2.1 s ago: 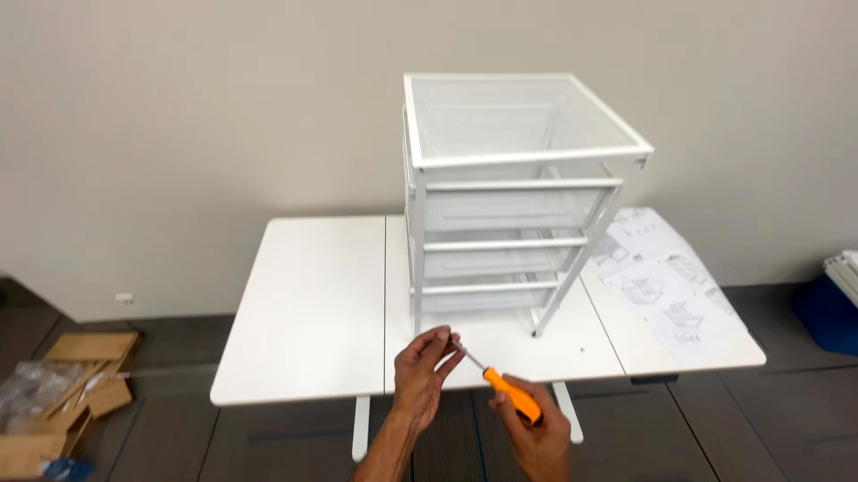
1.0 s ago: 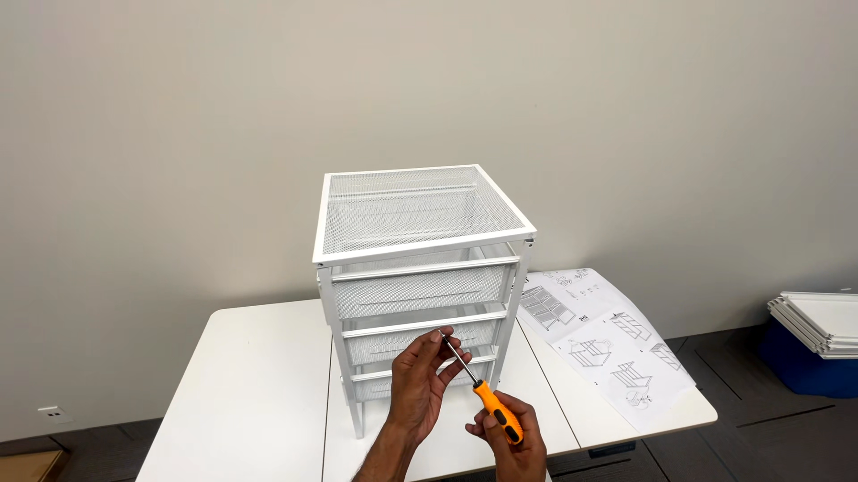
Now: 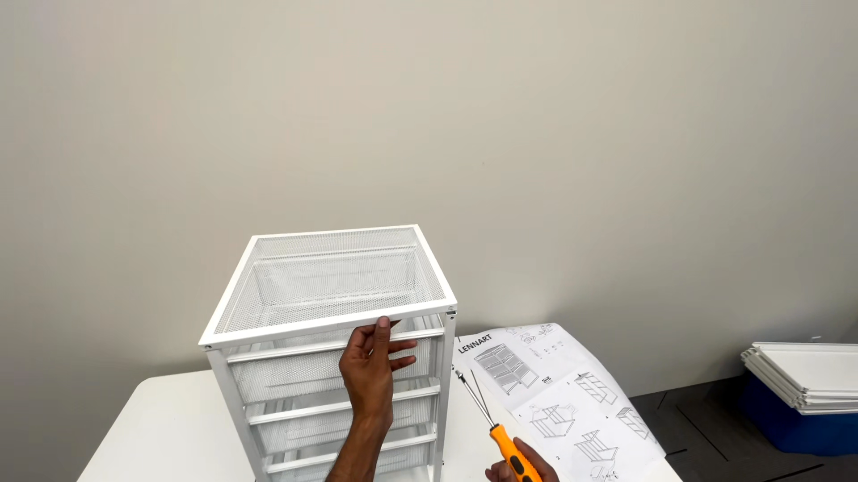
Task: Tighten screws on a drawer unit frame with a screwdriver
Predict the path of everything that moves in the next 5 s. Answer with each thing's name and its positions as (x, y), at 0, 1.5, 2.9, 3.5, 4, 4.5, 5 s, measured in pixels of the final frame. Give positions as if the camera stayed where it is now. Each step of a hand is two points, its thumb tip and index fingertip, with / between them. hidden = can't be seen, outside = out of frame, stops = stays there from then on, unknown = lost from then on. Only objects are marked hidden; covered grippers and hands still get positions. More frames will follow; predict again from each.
orange-handled screwdriver: (501, 436) (495, 360) (478, 365) (481, 367) (506, 401) (508, 390) (501, 380)
small metal screw: (460, 375) (513, 301) (490, 303) (495, 306) (482, 335) (471, 330) (465, 325)
left hand: (382, 320)/(393, 326) (391, 313)/(398, 328) (397, 312)/(409, 333) (403, 320)/(412, 337) (401, 321)/(411, 327) (398, 322)/(409, 328) (403, 321)/(417, 338)
right hand: (498, 470)/(514, 438) (489, 375)/(480, 365) (469, 380)/(466, 369) (473, 385)/(469, 371) (515, 426)/(513, 397) (517, 413)/(520, 393) (508, 400)/(511, 384)

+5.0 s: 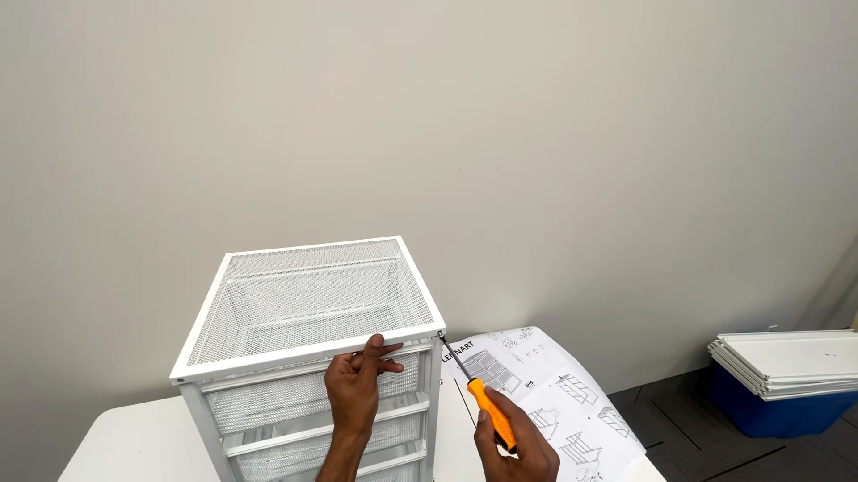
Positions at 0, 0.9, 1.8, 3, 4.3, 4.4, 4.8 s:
right hand: (488, 411)/(490, 395) (479, 421)/(487, 394) (483, 422)/(493, 379) (482, 404)/(477, 402) (475, 415)/(497, 375) (477, 411)/(485, 393) (477, 407)/(496, 383)

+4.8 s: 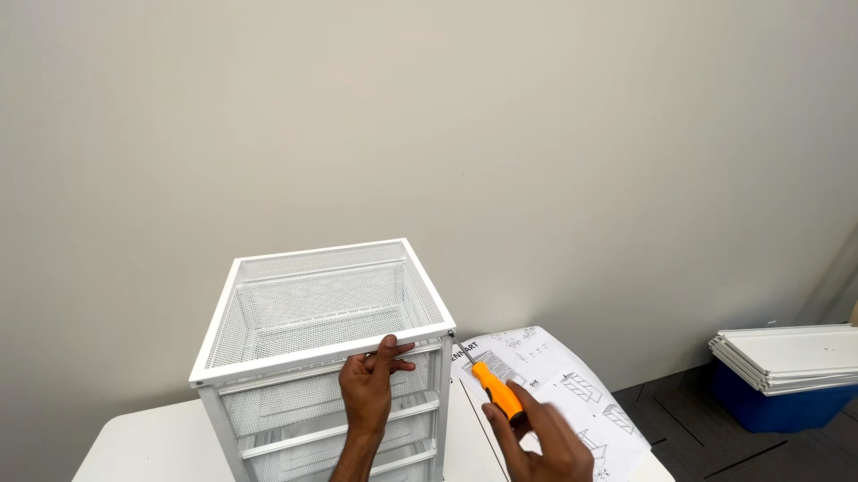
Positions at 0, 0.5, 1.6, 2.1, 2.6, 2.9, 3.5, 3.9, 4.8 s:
right hand: (492, 406)/(511, 381) (484, 413)/(496, 395) (490, 402)/(508, 396) (485, 410)/(497, 385) (499, 400)/(500, 400) (494, 414)/(498, 385) (483, 413)/(486, 399) (487, 404)/(506, 388) (488, 418)/(499, 385)

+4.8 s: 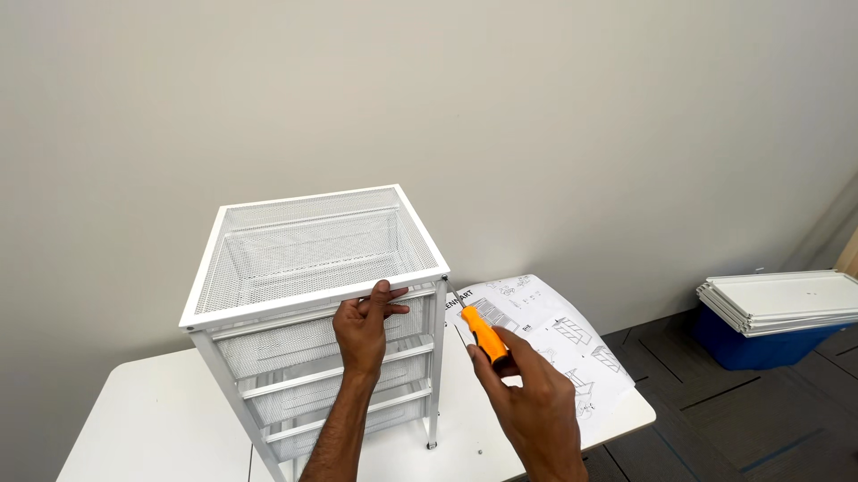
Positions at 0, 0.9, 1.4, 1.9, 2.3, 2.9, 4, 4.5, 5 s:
right hand: (480, 355)/(492, 325) (480, 347)/(500, 320) (483, 354)/(481, 320) (464, 341)/(492, 319) (470, 325)/(490, 310) (470, 341)/(471, 317) (465, 335)/(481, 319) (479, 332)/(489, 314) (463, 330)/(470, 315)

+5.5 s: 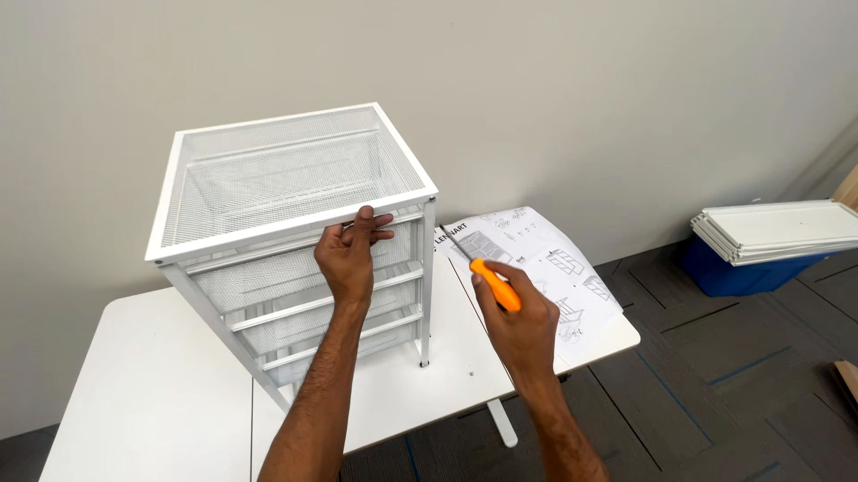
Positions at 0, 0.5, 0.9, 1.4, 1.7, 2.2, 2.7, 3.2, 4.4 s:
orange-handled screwdriver: (481, 269) (516, 376) (528, 400) (504, 397) (426, 410) outside (261, 480) (296, 395) (290, 362)
small metal screw: (471, 374) (471, 374) (473, 381) (468, 375) (383, 385) outside (172, 458) (199, 380) (222, 312)
left hand: (367, 207)/(370, 214) (445, 344)/(446, 352) (469, 389)/(470, 376) (460, 371)/(465, 375) (377, 384)/(385, 385) (213, 477)/(233, 469) (204, 436)/(221, 431) (211, 365)/(232, 364) (172, 304)/(178, 303)
right hand: (476, 278)/(488, 263) (520, 384)/(522, 377) (536, 412)/(532, 400) (511, 402)/(506, 397) (433, 421)/(428, 411) outside outside (308, 422)/(312, 390) (293, 398)/(312, 367)

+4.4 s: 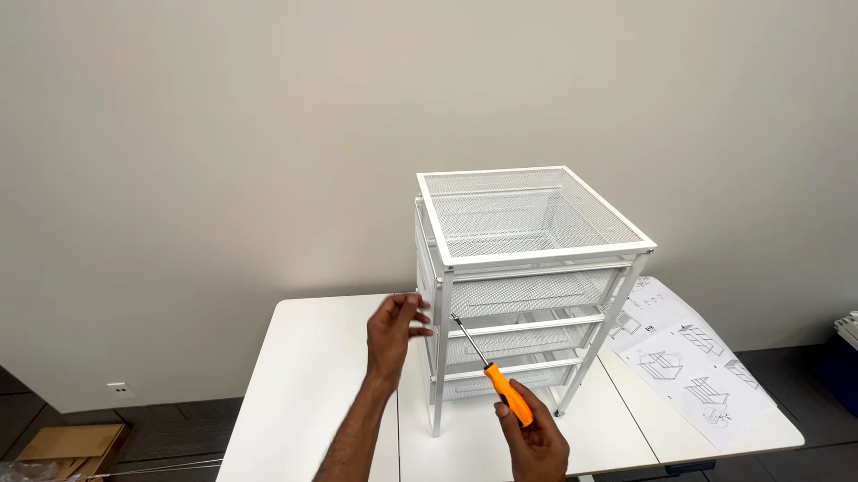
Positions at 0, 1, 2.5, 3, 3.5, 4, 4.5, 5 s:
orange-handled screwdriver: (495, 375) (488, 319) (479, 317) (479, 314) (483, 316) (479, 316) stops
small metal screw: (456, 319) (461, 267) stops
left hand: (419, 306)/(423, 305) (444, 246)/(448, 265) (447, 246)/(443, 269) stops
right hand: (499, 408)/(512, 384) (488, 345)/(499, 332) (479, 337)/(497, 329) (476, 343)/(496, 318) (473, 345)/(485, 337) (479, 343)/(495, 316) (476, 372)/(482, 334) (477, 343)/(481, 339)

